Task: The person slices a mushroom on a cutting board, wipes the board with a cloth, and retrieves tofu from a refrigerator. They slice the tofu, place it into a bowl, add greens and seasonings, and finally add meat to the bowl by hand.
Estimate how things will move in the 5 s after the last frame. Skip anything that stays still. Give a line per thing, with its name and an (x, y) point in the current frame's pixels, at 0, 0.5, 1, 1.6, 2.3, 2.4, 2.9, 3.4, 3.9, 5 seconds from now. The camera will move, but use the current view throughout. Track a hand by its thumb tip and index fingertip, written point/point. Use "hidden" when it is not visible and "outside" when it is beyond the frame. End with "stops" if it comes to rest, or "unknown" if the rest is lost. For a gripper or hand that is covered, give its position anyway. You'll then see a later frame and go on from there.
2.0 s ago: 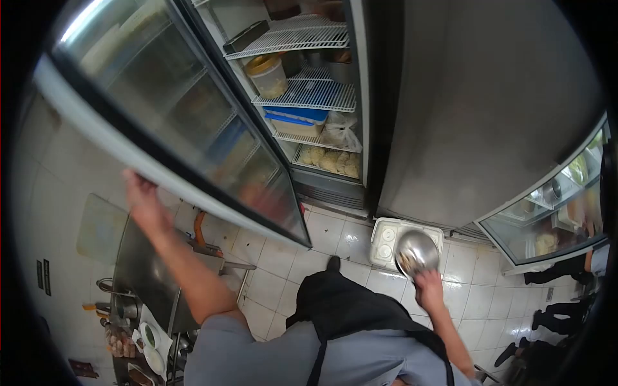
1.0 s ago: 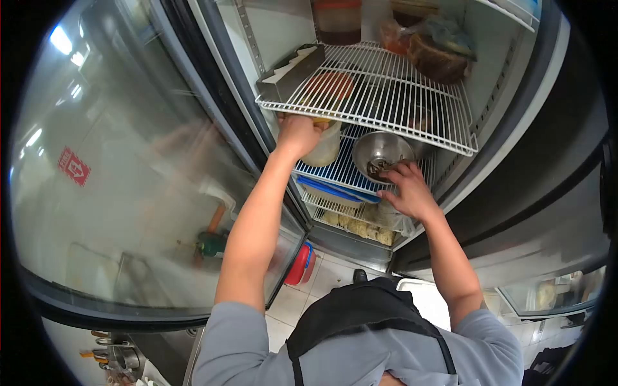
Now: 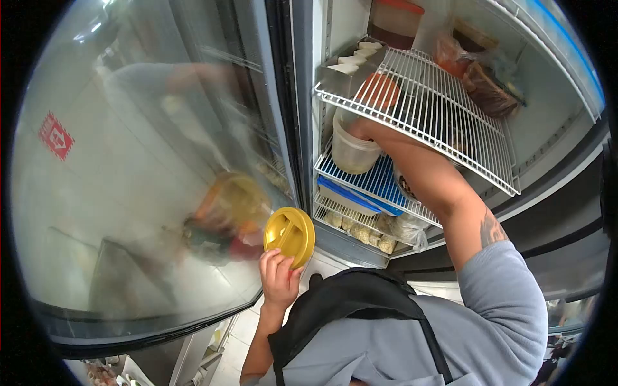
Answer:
round yellow lid: (289, 237) (292, 236) (296, 239) (328, 226) (379, 136) (379, 135) (399, 162) (568, 147) (440, 22) (456, 32)
translucent plastic tub: (354, 147) (354, 147) (354, 147) (354, 147) (365, 154) (365, 154) (373, 192) (510, 162) (419, 46) (423, 56)
handful of yellow vegetable strips: (355, 129) (348, 123) (360, 120) (417, 170) (400, 178) (400, 178) (400, 178) (400, 178) (400, 178) (410, 183)
left hand: (301, 269)/(292, 259) (300, 268)/(292, 258) (301, 271)/(294, 260) (330, 259)/(325, 248) (376, 155)/(378, 129) (372, 155)/(376, 127) (382, 194)/(394, 181) (549, 166)/(565, 152) (432, 27)/(439, 15) (405, 162)/(404, 159)
right hand: (342, 114)/(345, 112) (349, 100)/(349, 102) (377, 83)/(369, 84) (419, 165)/(421, 158) (431, 177)/(432, 175) (434, 177)/(433, 169) (456, 175)/(452, 172) (456, 192)/(453, 187) (455, 221)/(453, 217) (433, 222)/(437, 214)

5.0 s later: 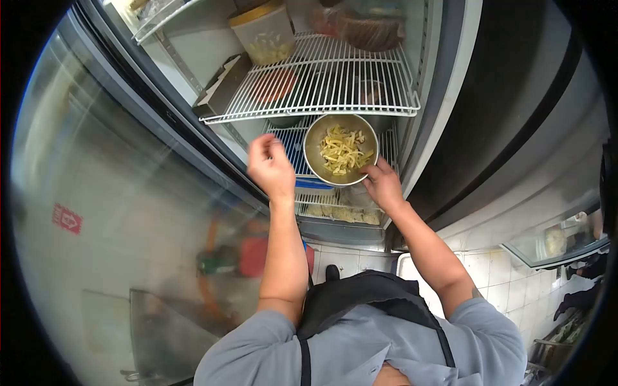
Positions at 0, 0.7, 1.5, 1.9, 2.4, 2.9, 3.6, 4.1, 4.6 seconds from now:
steel mixing bowl: (341, 149) (332, 145) (303, 187) stops
handful of yellow vegetable strips: (343, 151) (335, 152) (307, 193) stops
flat light-blue-lidded box with stickers: (311, 180) (311, 180) (311, 180) (308, 179) (306, 178) (305, 178) (306, 191) (319, 255) (323, 258)
left hand: (271, 139)/(273, 137) (319, 235)/(315, 222) (301, 207)/(300, 206) (292, 180)/(293, 184) (292, 181)/(288, 184) (279, 176)/(284, 177) (274, 207)/(284, 199) (293, 300)/(297, 280) (305, 290)/(304, 281)
right hand: (364, 180)/(363, 171) (353, 174)/(355, 158) (359, 218)/(361, 215) (343, 225)/(344, 224) (341, 182)/(333, 187) (340, 179)/(338, 180) (336, 222)/(333, 203) (357, 306)/(348, 289) (365, 297)/(365, 290)

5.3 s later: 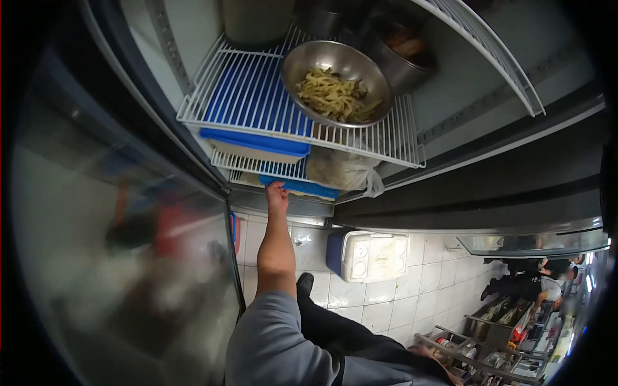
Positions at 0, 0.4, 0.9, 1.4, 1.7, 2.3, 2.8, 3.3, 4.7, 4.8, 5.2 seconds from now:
steel mixing bowl: (336, 84) (336, 84) (336, 84) (336, 84) (336, 84) (336, 84) (336, 84) (336, 84) hidden hidden (427, 327)
handful of yellow vegetable strips: (332, 95) (332, 95) (332, 95) (332, 95) (332, 95) (332, 95) (332, 95) (332, 95) hidden hidden (420, 327)
flat light-blue-lidded box with stickers: (299, 186) (294, 181) (286, 173) (286, 173) (286, 173) (286, 173) hidden hidden hidden hidden hidden
dark blue container lid: (259, 111) (259, 111) (262, 108) (252, 99) (257, 95) (270, 85) (258, 89) (255, 86) hidden hidden hidden
block of tofu: hidden hidden hidden hidden hidden hidden hidden hidden (400, 326) (398, 357) outside
left hand: (278, 180)/(278, 178) (282, 162)/(286, 162) (244, 136)/(242, 136) (221, 113)/(242, 110) (235, 129)/(234, 112) (241, 119)/(236, 106) (244, 129)/(245, 121) (242, 121)/(248, 113) (390, 129)/(387, 103) unknown
right hand: (406, 354)/(406, 350) (407, 349)/(407, 347) (383, 293)/(384, 285) (305, 174)/(307, 154) (309, 121)/(310, 114) (327, 101)/(321, 95) (286, 97)/(278, 94) (282, 94)/(276, 91) (406, 323)/(407, 316) unknown

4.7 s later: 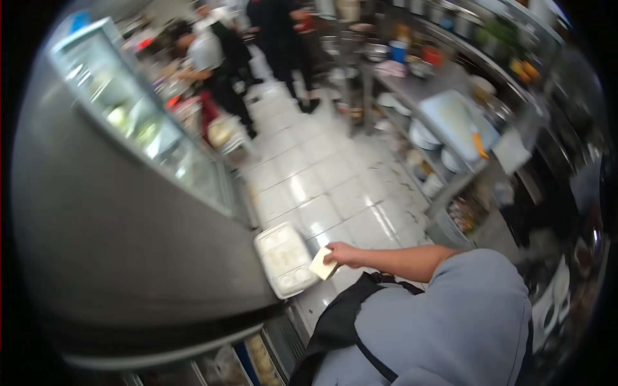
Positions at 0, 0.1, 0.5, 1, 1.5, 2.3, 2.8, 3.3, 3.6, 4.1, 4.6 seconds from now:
steel mixing bowl: hidden hidden (312, 235) (407, 97) (417, 86) stops
handful of yellow vegetable strips: hidden hidden (316, 238) (409, 103) (417, 90) stops
block of tofu: (323, 263) (357, 239) (459, 147) (460, 123) (463, 127) (462, 115) (465, 123) (462, 125) stops
orange-handled knife: (475, 133) (475, 133) (475, 133) (475, 133) (470, 134) (470, 153) (467, 149) (466, 140) stops

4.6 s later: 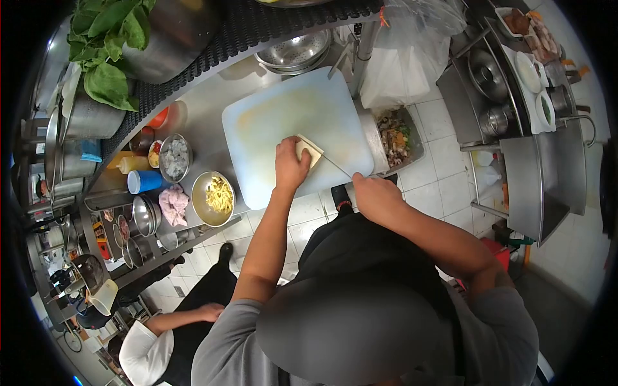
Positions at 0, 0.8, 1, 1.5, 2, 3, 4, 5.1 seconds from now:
orange-handled knife: (337, 166) (333, 156) (331, 166) (334, 169) (335, 169) (328, 167) (330, 165) (342, 146)
left hand: (305, 151)/(298, 141) (299, 150)/(293, 137) (300, 153)/(296, 142) (301, 153)/(298, 141) (302, 153)/(299, 143) (299, 154)/(295, 144) (302, 154)/(300, 142) (307, 167)/(284, 141)
right hand: (365, 193)/(363, 186) (361, 184)/(362, 178) (359, 190)/(359, 184) (361, 195)/(361, 190) (363, 194)/(362, 189) (357, 193)/(356, 186) (352, 188)/(354, 183) (363, 173)/(370, 168)

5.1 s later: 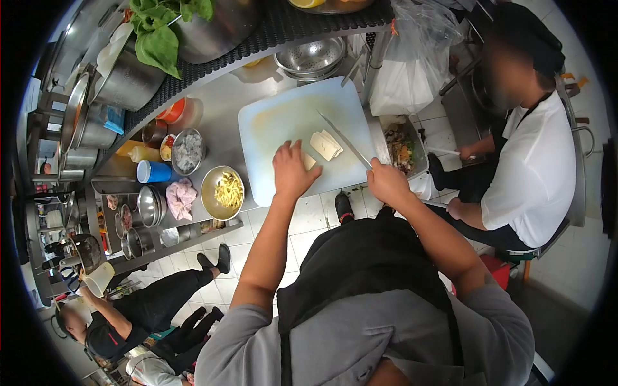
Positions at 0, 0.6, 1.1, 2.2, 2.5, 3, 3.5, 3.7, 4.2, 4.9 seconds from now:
block of tofu: (317, 152) (330, 144) (332, 146) (329, 149) stops
orange-handled knife: (351, 148) (352, 149) (345, 148) (338, 146) (338, 146) (336, 144) (336, 151) stops
left hand: (318, 166)/(298, 139) (329, 151)/(320, 128) (328, 149)/(323, 135) (326, 150)/(322, 135) (325, 149)/(320, 134) (325, 150)/(320, 136) (324, 151)/(317, 139) stops
right hand: (370, 173)/(377, 170) (375, 175)/(375, 167) (366, 175)/(367, 168) (361, 176)/(361, 169) (361, 174)/(361, 166) (358, 172)/(359, 166) (359, 180)/(359, 172) (357, 177)/(357, 171) (357, 178)/(357, 172) (354, 169)/(356, 164)

